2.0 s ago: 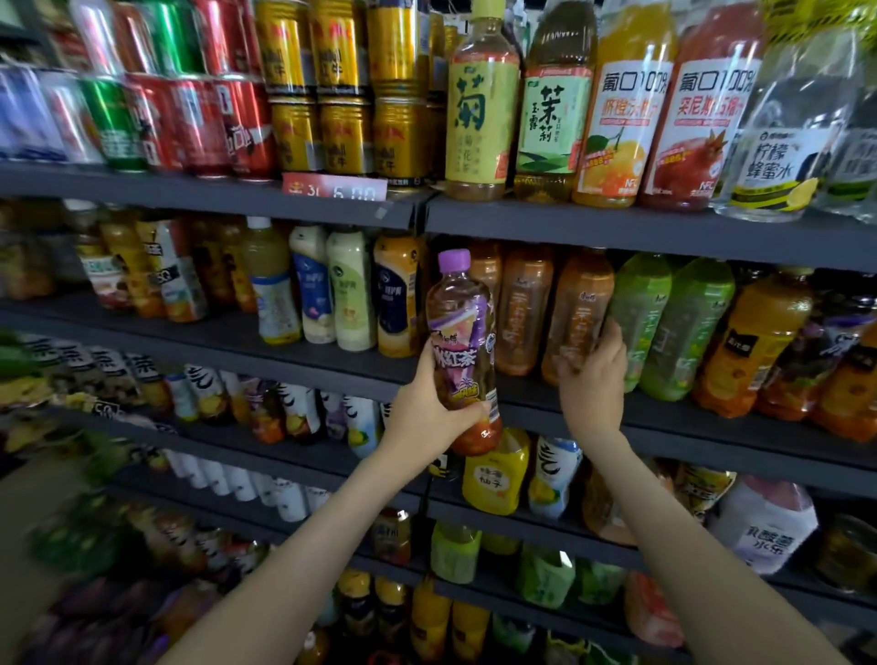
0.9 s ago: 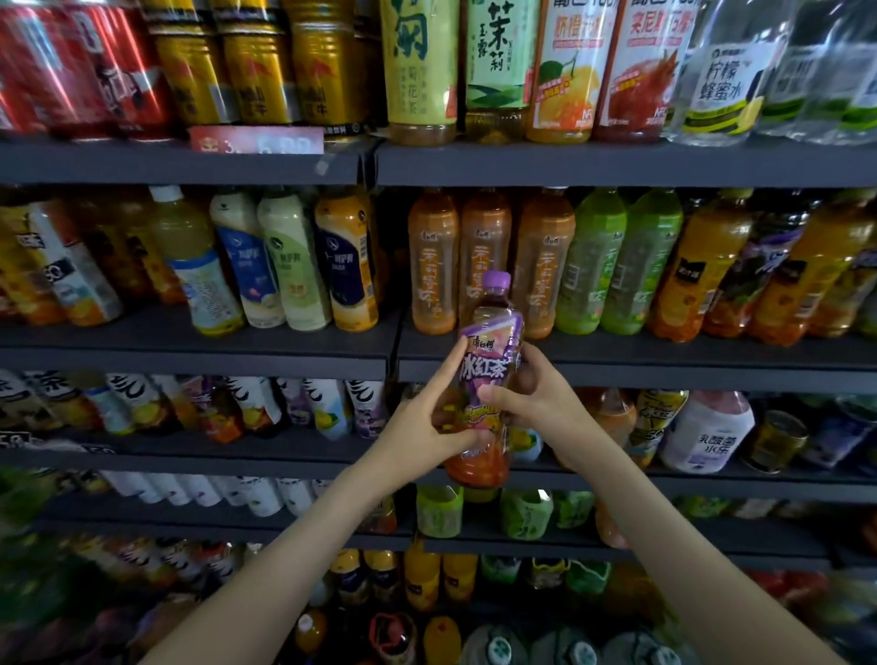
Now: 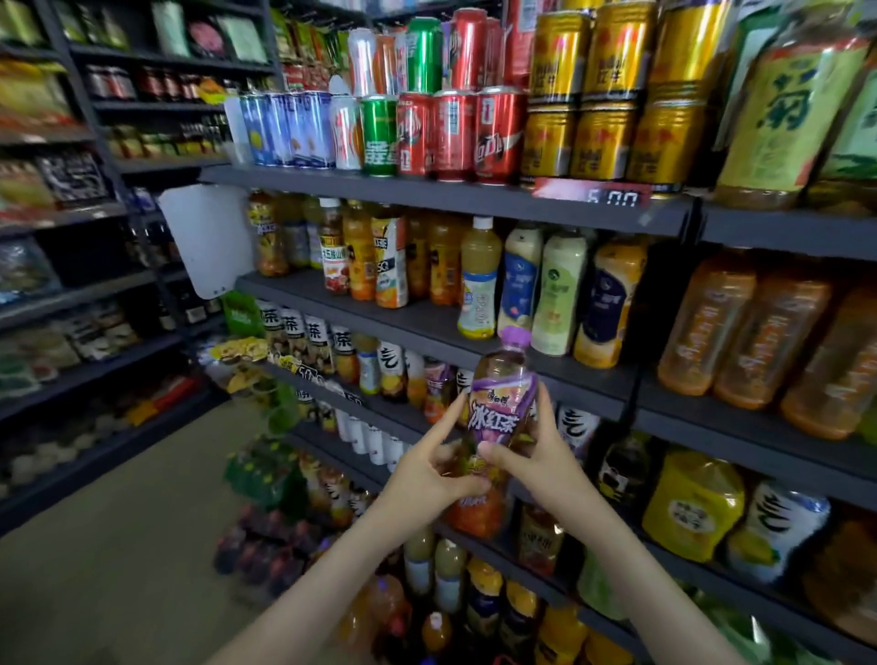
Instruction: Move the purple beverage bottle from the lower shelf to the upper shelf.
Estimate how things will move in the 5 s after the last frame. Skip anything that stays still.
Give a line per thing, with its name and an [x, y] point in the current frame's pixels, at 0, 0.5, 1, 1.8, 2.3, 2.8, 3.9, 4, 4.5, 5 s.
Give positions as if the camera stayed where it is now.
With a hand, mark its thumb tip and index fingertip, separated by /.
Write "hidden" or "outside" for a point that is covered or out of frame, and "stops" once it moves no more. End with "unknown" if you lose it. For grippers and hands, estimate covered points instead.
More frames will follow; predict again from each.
purple-capped iced tea bottle: [495, 432] [533, 407] outside outside outside outside outside outside outside hidden
yellow-capped orange juice bottle: outside outside outside outside outside outside outside outside [857, 542] [397, 359]
left hand: [491, 482]/[470, 388] [517, 445]/[522, 364] [861, 569]/[876, 443] outside outside outside outside outside [851, 589]/[825, 468] [400, 388]/[375, 309]
right hand: [473, 442]/[527, 365] [509, 403]/[570, 366] [853, 505]/outside outside outside outside outside outside [837, 554]/[839, 507] [378, 368]/[397, 337]

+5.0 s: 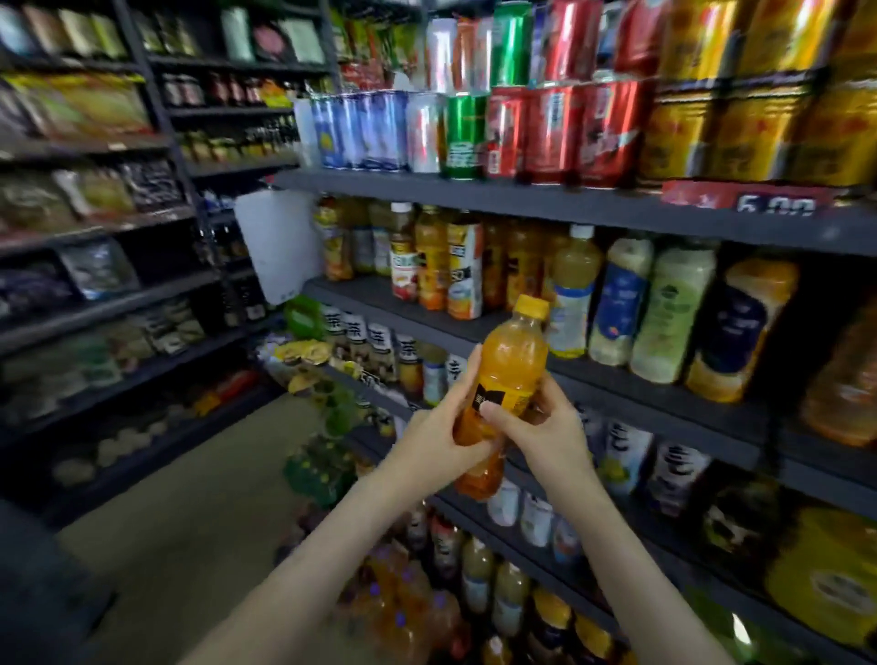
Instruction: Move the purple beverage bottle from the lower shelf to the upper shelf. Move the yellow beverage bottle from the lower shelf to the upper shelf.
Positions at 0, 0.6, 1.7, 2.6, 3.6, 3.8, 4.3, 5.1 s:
yellow-capped orange juice bottle: [502, 395] [362, 276] [410, 271] [498, 277] [491, 279] [491, 279] [491, 279] hidden
left hand: [505, 428]/[480, 337] [364, 307]/[339, 251] [393, 270]/[392, 238] [438, 283]/[432, 244] [414, 158]/[418, 136] [453, 155]/[460, 126] [668, 192]/[687, 147] outside
right hand: [480, 403]/[501, 368] [349, 299]/[365, 279] [405, 286]/[414, 276] [486, 288]/[515, 268] [430, 171]/[437, 152] [464, 152]/[475, 127] [688, 190]/[722, 146] outside

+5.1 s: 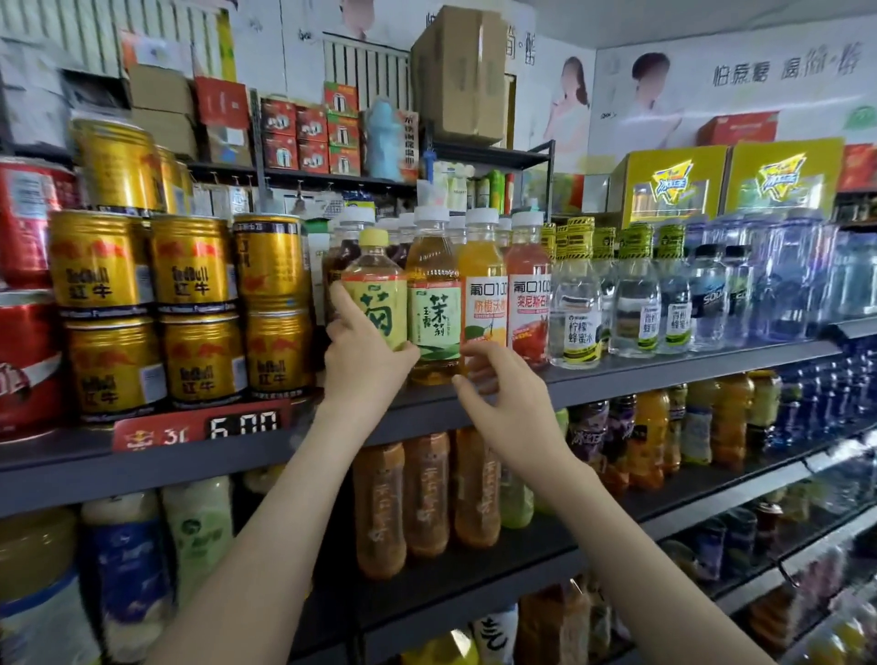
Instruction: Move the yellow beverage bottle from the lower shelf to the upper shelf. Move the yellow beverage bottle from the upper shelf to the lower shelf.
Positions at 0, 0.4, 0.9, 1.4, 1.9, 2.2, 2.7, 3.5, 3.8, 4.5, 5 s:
yellow-label chrysanthemum tea bottle: [374, 304] [525, 320] [838, 477] outside outside outside outside outside outside outside hidden
left hand: [413, 342]/[331, 280] [551, 387]/[481, 278] outside/[790, 427] outside outside outside outside outside outside outside outside
right hand: [454, 375]/[455, 344] [533, 382]/[524, 326] [840, 494]/[812, 471] outside outside outside outside outside outside outside outside

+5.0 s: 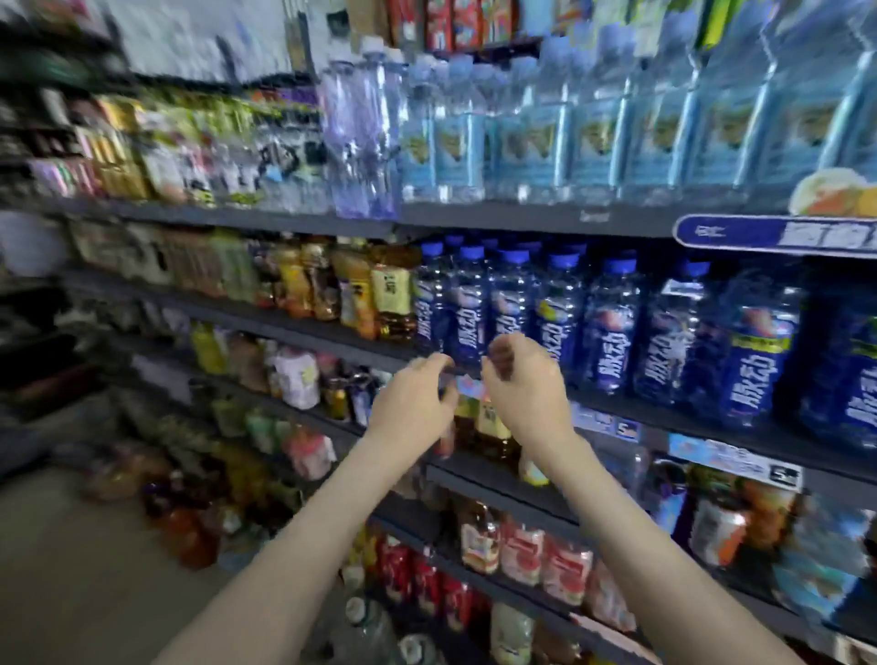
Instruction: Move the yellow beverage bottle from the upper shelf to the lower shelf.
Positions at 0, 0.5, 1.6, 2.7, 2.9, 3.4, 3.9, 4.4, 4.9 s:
clear white-capped jasmine tea bottle: hidden [156, 163] [156, 163] [156, 163] [156, 163] [155, 157] [83, 183] [134, 286] [189, 379]
left hand: [453, 376]/[452, 353] [224, 273]/[228, 262] [65, 213]/[70, 205] [94, 190]/[96, 170] [118, 188]/[120, 166] [165, 184]/[144, 149] [86, 219]/[53, 172] [116, 303]/[134, 258] [167, 403]/[180, 340]
right hand: [485, 359]/[491, 349] [257, 248]/[265, 241] [81, 199]/[85, 189] [106, 193]/[110, 182] [117, 194]/[122, 182] [141, 193]/[147, 183] [85, 202]/[105, 180] [132, 290]/[161, 279] [195, 379]/[225, 384]

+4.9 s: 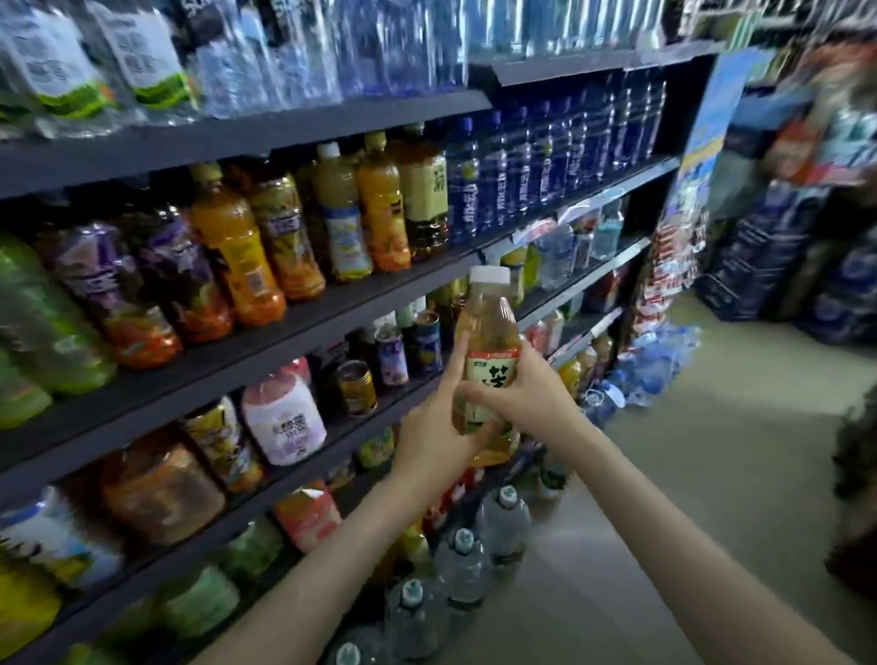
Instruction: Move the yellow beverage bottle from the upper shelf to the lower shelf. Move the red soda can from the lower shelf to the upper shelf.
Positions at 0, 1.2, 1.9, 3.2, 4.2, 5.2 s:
clear white-capped jasmine tea bottle: [489, 366] [718, 239] [664, 225] [590, 236] [656, 199] hidden
white and orange-red soda can: hidden [650, 209] [624, 218] [596, 250] [665, 222] [482, 324]
left hand: [505, 411]/[461, 325] [694, 258]/[687, 226] [627, 238]/[610, 218] [600, 251]/[577, 246] [657, 217]/[636, 230] [505, 337]/[482, 359]
right hand: [457, 384]/[483, 354] [714, 240]/[725, 208] [662, 232]/[661, 220] [587, 246]/[590, 231] [670, 237]/[644, 224] [489, 344]/[454, 336]

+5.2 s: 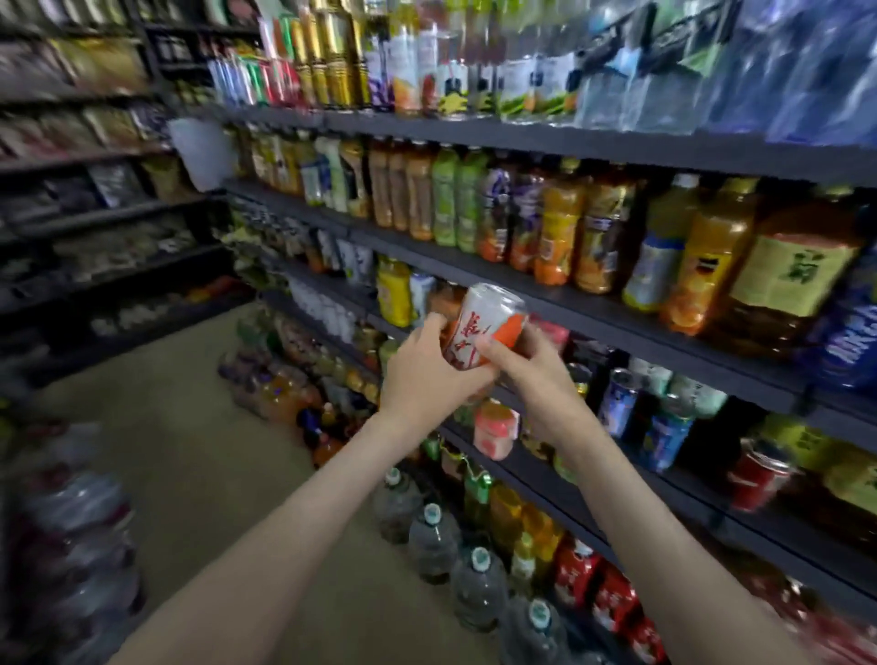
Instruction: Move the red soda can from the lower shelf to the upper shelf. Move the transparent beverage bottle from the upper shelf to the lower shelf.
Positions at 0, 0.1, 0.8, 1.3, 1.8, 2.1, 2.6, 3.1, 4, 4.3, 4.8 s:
white and orange-red soda can: [485, 326] [440, 294] [209, 170] [189, 122] [202, 90] [227, 82] [232, 81] [216, 81] hidden hidden hidden
left hand: [500, 359]/[461, 342] [456, 317]/[427, 303] [217, 189]/[206, 174] [201, 141]/[190, 121] [211, 100]/[207, 91] [235, 89]/[237, 85] [245, 91]/[240, 82] [249, 113]/[252, 99] [340, 110]/[354, 100] [416, 91]/[418, 53] [533, 120]/[534, 79]
right hand: [475, 341]/[484, 325] [430, 298]/[438, 291] [195, 176]/[208, 159] [184, 132]/[188, 115] [209, 99]/[215, 85] [236, 96]/[243, 85] [261, 103]/[262, 78] [252, 102]/[256, 91] [354, 135]/[368, 114] [433, 123]/[449, 102] [551, 112]/[567, 83]

